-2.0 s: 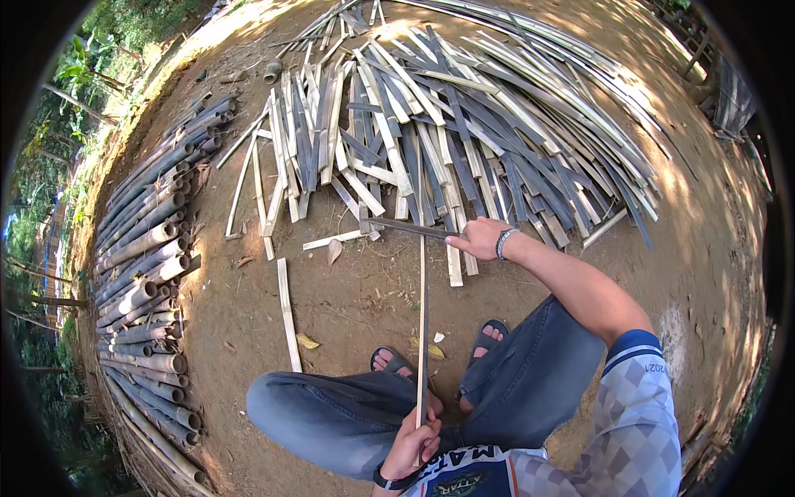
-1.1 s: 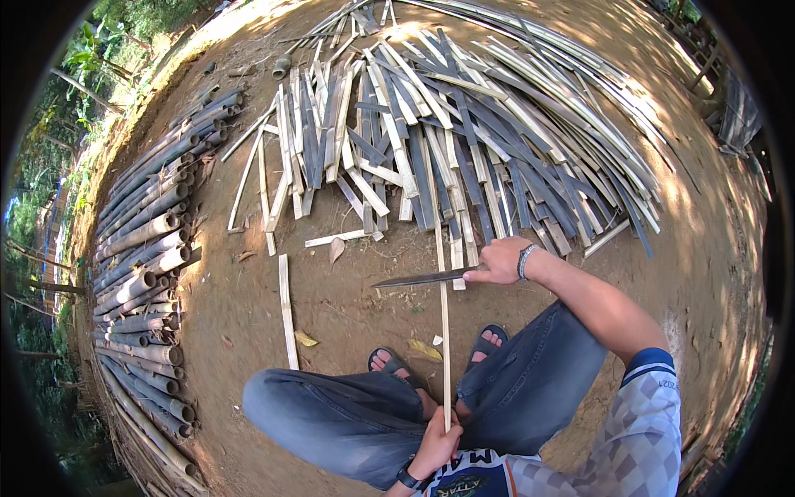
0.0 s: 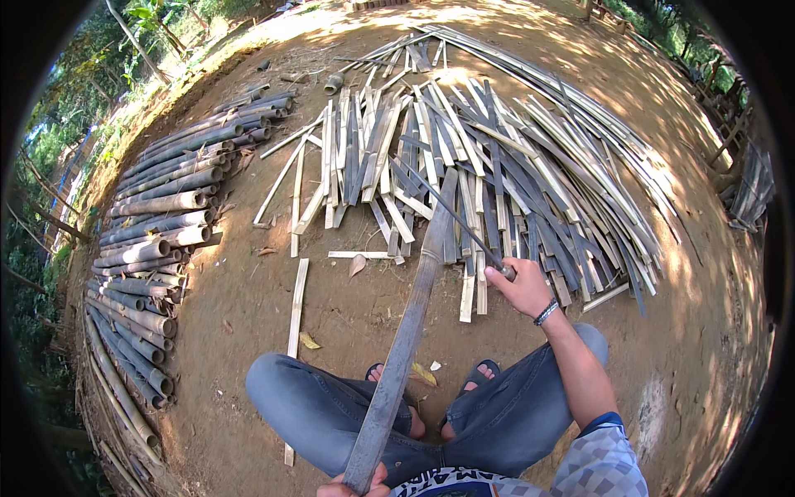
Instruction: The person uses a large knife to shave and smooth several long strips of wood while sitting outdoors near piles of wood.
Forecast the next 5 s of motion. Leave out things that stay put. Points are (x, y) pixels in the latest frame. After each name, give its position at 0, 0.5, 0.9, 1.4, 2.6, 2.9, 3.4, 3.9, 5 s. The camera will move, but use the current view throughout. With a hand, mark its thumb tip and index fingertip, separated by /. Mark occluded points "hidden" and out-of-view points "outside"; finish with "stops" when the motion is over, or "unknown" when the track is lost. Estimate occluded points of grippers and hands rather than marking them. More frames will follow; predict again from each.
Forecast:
large machete knife: (462, 224) (466, 222) (441, 247) (391, 377) (386, 347) (383, 349) (390, 330) (393, 328) (392, 338)
long bamboo strip with a dark gray back: (411, 323) (414, 293) (406, 288) (393, 296) (388, 301) (388, 294) stops
left hand: (349, 496)/(384, 465) (395, 407)/(431, 402) (396, 390)/(411, 394) (402, 401)/(401, 391) (390, 408)/(392, 398) (388, 407)/(389, 398) (391, 402)/(392, 394) (393, 407)/(393, 398) (396, 407)/(397, 398)
right hand: (486, 271)/(505, 283) (487, 272)/(508, 282) (473, 285)/(493, 295) (441, 379)/(461, 367) (433, 364)/(449, 359) (431, 363)/(449, 360) (433, 346)/(451, 344) (432, 347)/(453, 343) (434, 340)/(455, 337)

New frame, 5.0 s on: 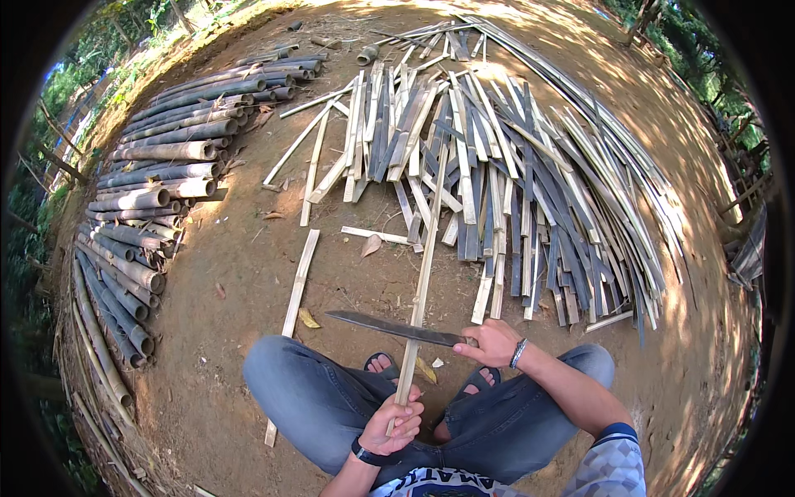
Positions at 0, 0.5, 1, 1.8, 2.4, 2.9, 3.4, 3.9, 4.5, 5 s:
large machete knife: (407, 332) (428, 285) (405, 345) (398, 334) (397, 350) (401, 327) (405, 316) (408, 318) (412, 303) (408, 327)
right hand: (454, 341)/(471, 340) (460, 315)/(477, 318) (457, 360)/(475, 354) (443, 361)/(456, 359) (446, 360)/(461, 355) (444, 352)/(461, 351) (447, 342)/(463, 339) (449, 344)/(468, 340) (450, 330)/(466, 329) (452, 331)/(468, 327)

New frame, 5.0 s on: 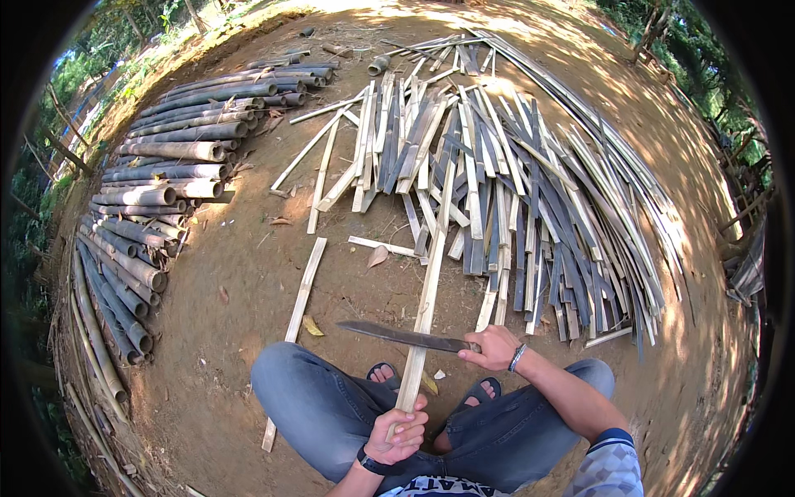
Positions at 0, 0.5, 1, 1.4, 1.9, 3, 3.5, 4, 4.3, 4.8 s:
large machete knife: (415, 339) (419, 322) (427, 295) (422, 314) (430, 286) (444, 263) (426, 358) (443, 333) (444, 324) (430, 381)
left hand: (411, 416)/(415, 409) (407, 414)/(415, 407) (411, 411)/(416, 404) (410, 415)/(416, 407) (416, 413)/(420, 406) (421, 416)/(425, 408) (443, 418)/(438, 409) (449, 418)/(439, 402) (447, 419)/(441, 401) (441, 418)/(435, 404)
right hand: (458, 344)/(473, 340) (458, 339)/(472, 337) (459, 322)/(472, 323) (459, 334)/(473, 335) (461, 314)/(474, 320) (468, 288)/(483, 300) (470, 377)/(488, 371) (473, 371)/(485, 378) (471, 371)/(485, 375) (473, 399)/(496, 393)

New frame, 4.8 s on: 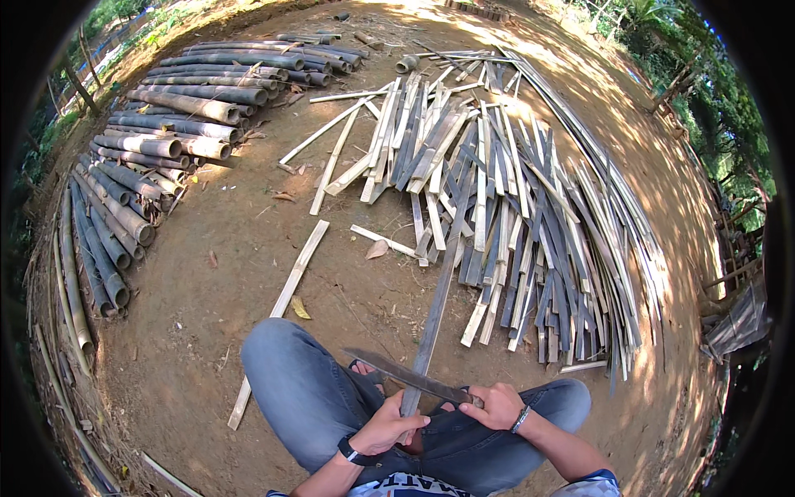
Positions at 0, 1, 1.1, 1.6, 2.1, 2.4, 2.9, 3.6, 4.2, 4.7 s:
large machete knife: (417, 380) (509, 281) (499, 293) (434, 352) (416, 368) (432, 374) (416, 378) (421, 337) (411, 327) (386, 349)
long bamboo strip with a dark gray back: (437, 304) (442, 290) (442, 291) (439, 298) (435, 301) (435, 305) (435, 308) (436, 300) (430, 309) (424, 314)
left hand: (428, 418)/(422, 403) (425, 415)/(420, 401) (426, 414)/(418, 402) (423, 412)/(413, 403) (421, 411)/(414, 401) (422, 409)/(416, 402) (417, 410)/(417, 397) (416, 418)/(415, 393) (388, 447)/(385, 432) (377, 442)/(383, 434)
right hand: (459, 403)/(479, 401) (511, 348)/(511, 315) (522, 348)/(509, 317) (463, 392)/(461, 353) (468, 387)/(478, 375) (491, 352)/(507, 349) (461, 400)/(478, 392) (454, 371)/(464, 373) (447, 369)/(452, 375) (433, 375)/(446, 379)

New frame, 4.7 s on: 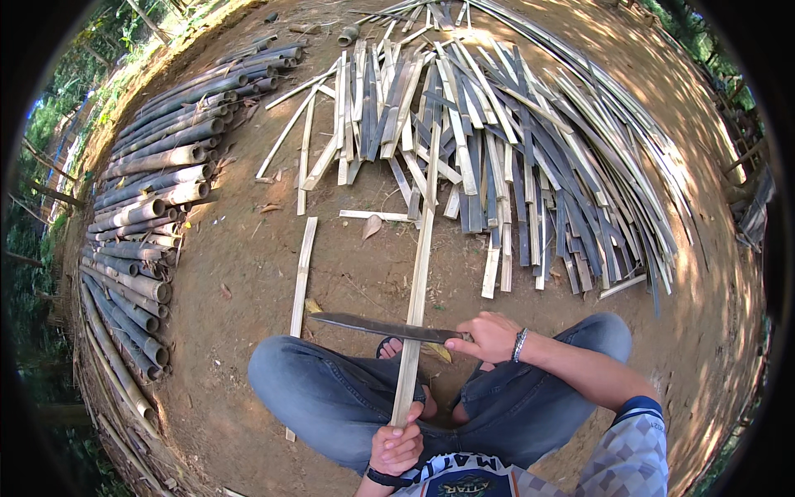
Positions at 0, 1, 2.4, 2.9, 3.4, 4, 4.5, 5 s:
large machete knife: (395, 331) (398, 322) (399, 318) (413, 266) (401, 270) (416, 239) (406, 238) (514, 124)
long bamboo strip with a dark gray back: (419, 286) (422, 286) (424, 277) (428, 280) (424, 279) (428, 281) (421, 288) (383, 270)
left hand: (400, 431)/(407, 420) (400, 429)/(410, 418) (399, 421)/(413, 410) (404, 422)/(419, 412) (403, 426)/(418, 415) (407, 431)/(420, 420) (401, 439)/(412, 428) (397, 456)/(391, 434)
right hand: (448, 346)/(468, 345) (448, 329)/(470, 331) (447, 323)/(468, 323) (450, 292)/(473, 303) (445, 289)/(472, 297) (451, 263)/(476, 276) (448, 248)/(472, 260) (524, 160)/(518, 198)

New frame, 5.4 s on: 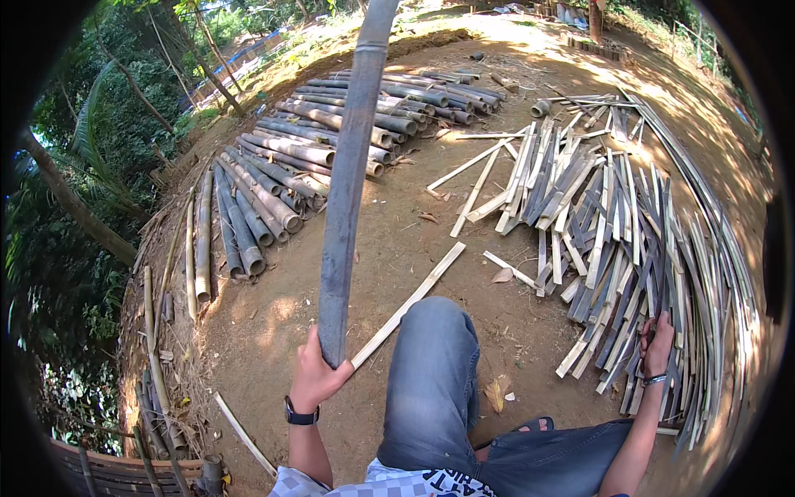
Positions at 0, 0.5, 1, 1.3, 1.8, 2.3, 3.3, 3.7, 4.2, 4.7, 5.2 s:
large machete knife: (666, 280) (677, 256) (663, 239) (670, 238) (692, 261) (667, 265) (638, 274) (630, 271) (645, 294) (636, 274) (645, 270)
long bamboo strip with a dark gray back: (353, 155) (355, 300) (434, 287) stops
brownish bamboo strip: (566, 186) (566, 186) (566, 186) (566, 186) (566, 186) (566, 186) (566, 186) (566, 186) (569, 187) (586, 219) (591, 304)
left hand: (346, 361)/(329, 332) (333, 421)/(321, 409) (321, 414)/(309, 396) (362, 326)/(365, 306) (471, 332)/(464, 304) (549, 271)/(532, 266) (522, 295)/(508, 292) (517, 269)/(502, 261) (540, 238)/(532, 237) (563, 259)/(563, 272) (546, 369)/(561, 371)
right hand: (665, 310)/(646, 333) (677, 299)/(653, 324) (668, 283)/(643, 315) (658, 293)/(649, 314) (668, 316)/(667, 328) (656, 329)/(660, 339) (635, 338)/(643, 346) (636, 336)/(646, 344) (647, 345)/(661, 352) (642, 330)/(653, 339) (642, 329)/(648, 341)

